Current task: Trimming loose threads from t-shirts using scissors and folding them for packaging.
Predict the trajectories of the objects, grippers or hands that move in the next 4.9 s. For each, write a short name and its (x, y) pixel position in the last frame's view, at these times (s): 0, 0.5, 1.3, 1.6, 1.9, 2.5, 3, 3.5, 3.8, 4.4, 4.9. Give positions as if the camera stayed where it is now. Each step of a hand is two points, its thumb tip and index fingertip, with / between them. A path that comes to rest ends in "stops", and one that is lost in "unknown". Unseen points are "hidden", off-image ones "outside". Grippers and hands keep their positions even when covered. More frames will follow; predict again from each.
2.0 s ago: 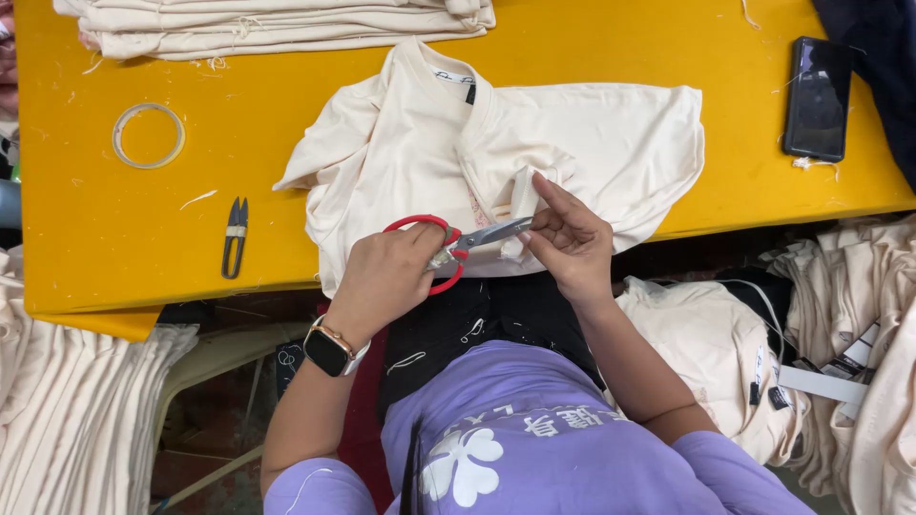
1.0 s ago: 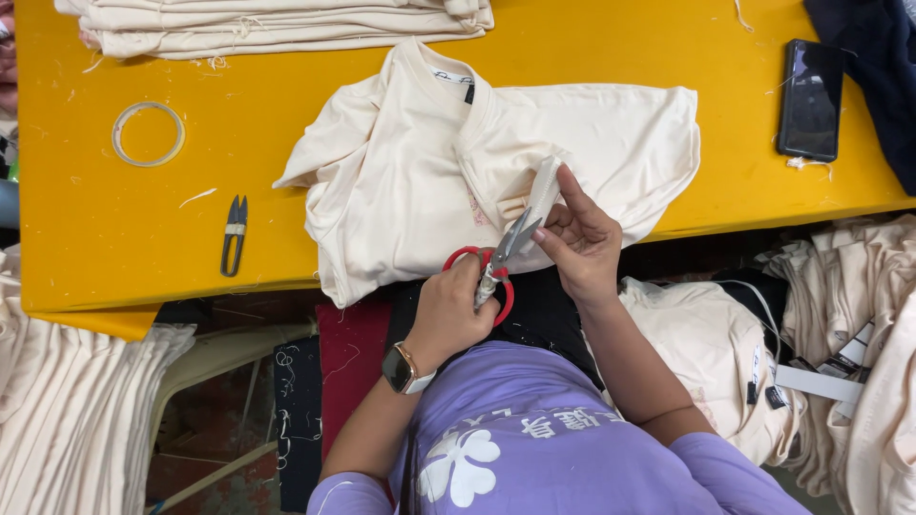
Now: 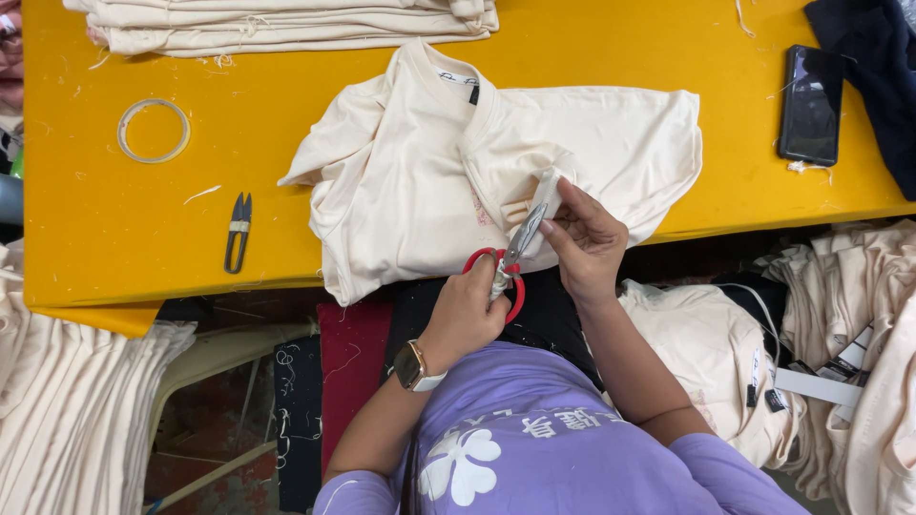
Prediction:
red-handled scissors: (508, 262) (511, 258) (513, 260) (514, 254) (516, 254) (518, 246) (489, 225) (496, 202) (482, 224) (502, 215) (514, 212)
left hand: (497, 298)/(494, 282) (501, 298)/(500, 285) (503, 300)/(501, 287) (508, 295)/(507, 283) (508, 293)/(505, 280) (512, 290)/(512, 274) (532, 255)/(507, 224) (537, 224)/(520, 208) (529, 238)/(509, 223) (520, 242)/(512, 224) (522, 237)/(509, 222)
right hand: (540, 224)/(568, 177) (548, 220)/(564, 185) (544, 223)/(559, 185) (538, 226)/(561, 178) (542, 224)/(563, 176) (534, 231)/(562, 175) (543, 229)/(577, 158) (546, 240)/(555, 225) stops

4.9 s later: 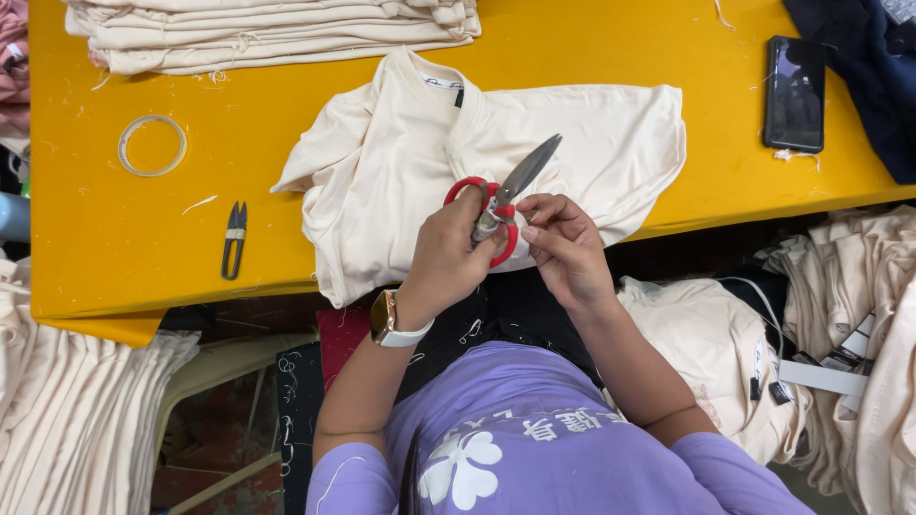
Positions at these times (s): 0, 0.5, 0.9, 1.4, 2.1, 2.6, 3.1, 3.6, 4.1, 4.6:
red-handled scissors: (497, 206) (481, 200) (462, 203) (460, 259) (438, 190) (512, 216) (507, 169) (479, 153) (487, 156) (462, 92)
cream t-shirt: (471, 170) (470, 170) (469, 170) (471, 167) (472, 169) (483, 179) (478, 172) (482, 175) (480, 179) (496, 183)
left hand: (505, 230)/(492, 216) (507, 223)/(496, 213) (493, 217)/(478, 206) (437, 290)/(446, 258) (461, 216)/(442, 196) (537, 247)/(518, 226) (535, 185)/(521, 182) (503, 142)/(493, 149) (513, 147)/(503, 154) (472, 124)/(458, 97)
right hand: (526, 231)/(540, 222) (531, 231)/(542, 223) (530, 233)/(542, 226) (528, 230)/(547, 221) (583, 206)/(597, 183) (681, 216)/(691, 176) (714, 200)/(722, 146) (695, 189)/(714, 151) (624, 187)/(666, 161) (619, 239)/(620, 237)

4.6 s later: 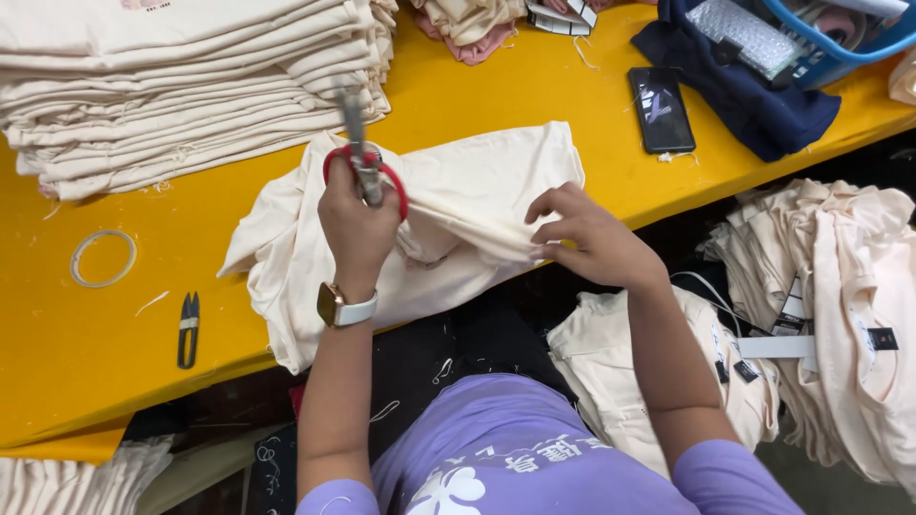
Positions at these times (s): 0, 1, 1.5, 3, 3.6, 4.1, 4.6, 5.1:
red-handled scissors: (364, 160) (166, 266) stops
cream t-shirt: (415, 229) (452, 219) (455, 214) (456, 219) (449, 215) (457, 211) stops
left hand: (387, 185)/(367, 165) (258, 238)/(248, 232) (305, 192)/(303, 177) (428, 287)/(398, 280) (340, 305)/(329, 294) (347, 286)/(343, 274) (321, 295)/(315, 259) (370, 310)/(381, 273)
right hand: (530, 254)/(532, 253) (351, 242)/(350, 230) (450, 140)/(447, 119) (447, 245)/(429, 234) (436, 258)/(430, 253) (491, 228)/(463, 214) (510, 217)/(474, 197) (549, 213)/(534, 229)

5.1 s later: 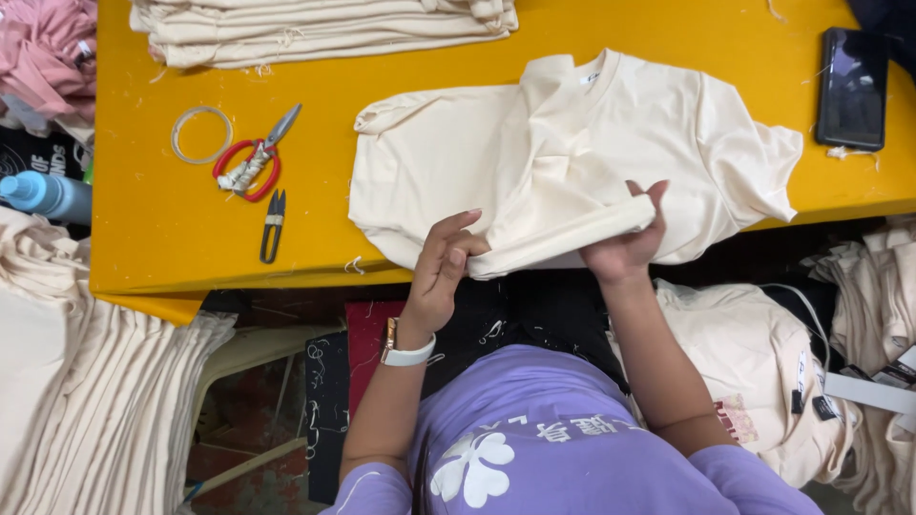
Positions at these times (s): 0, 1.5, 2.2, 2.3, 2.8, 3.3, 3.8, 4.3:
red-handled scissors: (259, 156) (259, 156) (259, 156) (259, 156) (239, 150) (276, 122) (451, 243) (480, 241)
cream t-shirt: (570, 164) (592, 170) (594, 165) (588, 165) (596, 163) stops
left hand: (455, 249)/(474, 212) (489, 118)/(533, 111) (505, 145)/(525, 116) (507, 140)/(513, 126) (276, 160)/(276, 125) (290, 169)/(260, 136) (466, 273)/(453, 247) (478, 268)/(470, 254)
right hand: (666, 186)/(643, 201) (638, 148)/(632, 160) (589, 208)/(571, 160) (607, 193)/(599, 139) (534, 152)/(551, 79) (489, 193)/(500, 153) (492, 190)/(499, 141) (513, 199)/(533, 137)

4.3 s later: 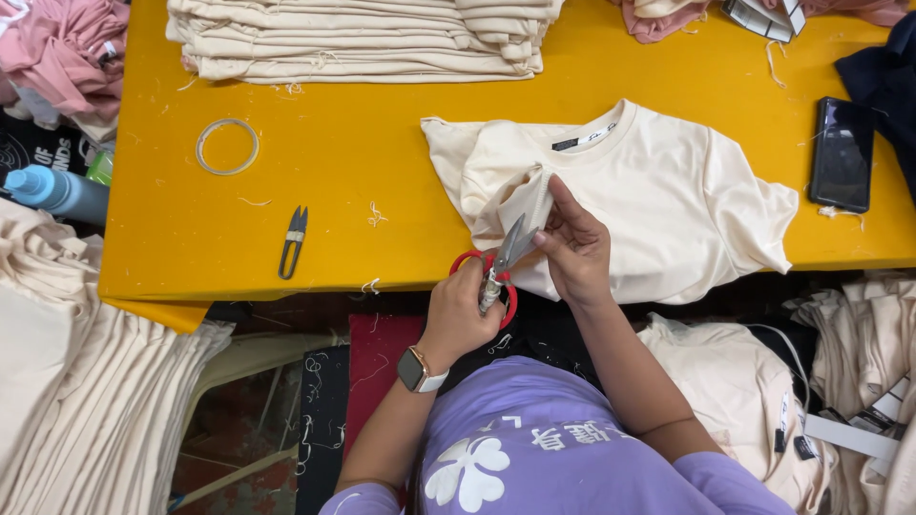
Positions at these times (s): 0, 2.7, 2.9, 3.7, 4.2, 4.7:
red-handled scissors: (497, 272) (535, 250) (516, 252) (548, 253) stops
cream t-shirt: (615, 205) (676, 228) (652, 201) (626, 194) stops
left hand: (495, 298)/(488, 284) (538, 281)/(548, 253) (517, 281)/(518, 243) (537, 286)/(538, 265) stops
right hand: (533, 235)/(557, 180) (610, 235)/(634, 174) (569, 227)/(593, 174) (577, 235)/(618, 178) (574, 239)/(615, 182) (568, 245)/(606, 190)

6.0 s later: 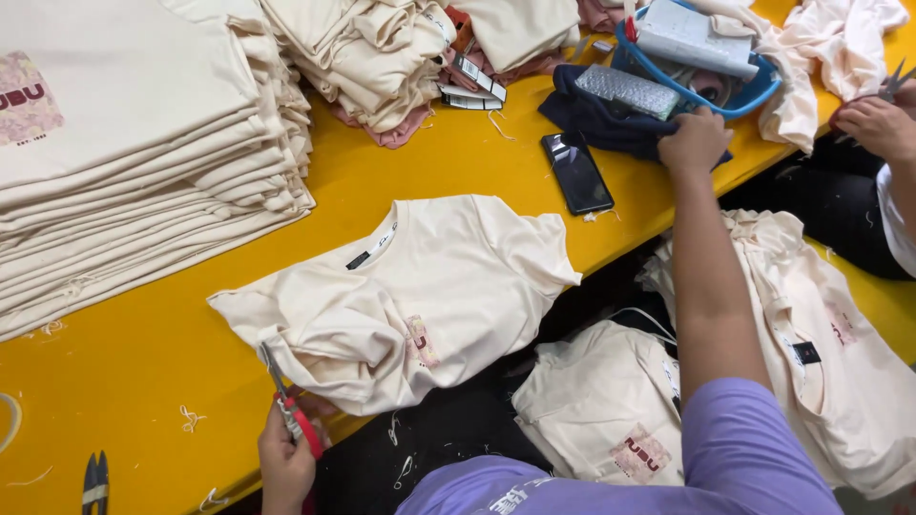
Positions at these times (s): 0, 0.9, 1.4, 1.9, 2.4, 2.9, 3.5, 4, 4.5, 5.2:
red-handled scissors: (289, 406) (330, 422) (340, 438) (346, 435) (354, 431) (359, 422) (359, 428) stops
cream t-shirt: (408, 303) (411, 317) (405, 332) (408, 333) (409, 330) stops
navy blue garment: (627, 126) (542, 191) stops
left hand: (313, 420)/(307, 389) (342, 453)/(332, 428) (346, 474)/(336, 461) (352, 470)/(343, 451) (363, 469)/(350, 448) (364, 466)/(357, 434) (364, 470)/(358, 438) (370, 465)/(364, 442) (377, 465)/(367, 444) (378, 462)/(369, 441)
right hand: (669, 135)/(671, 126) (338, 382)/(334, 344) (352, 395)/(350, 342) (361, 395)/(359, 338) (370, 383)/(370, 333) (372, 385)/(372, 328) (371, 390)/(368, 337) (383, 380)/(379, 345) (379, 382)/(374, 335) (383, 378)/(379, 336)

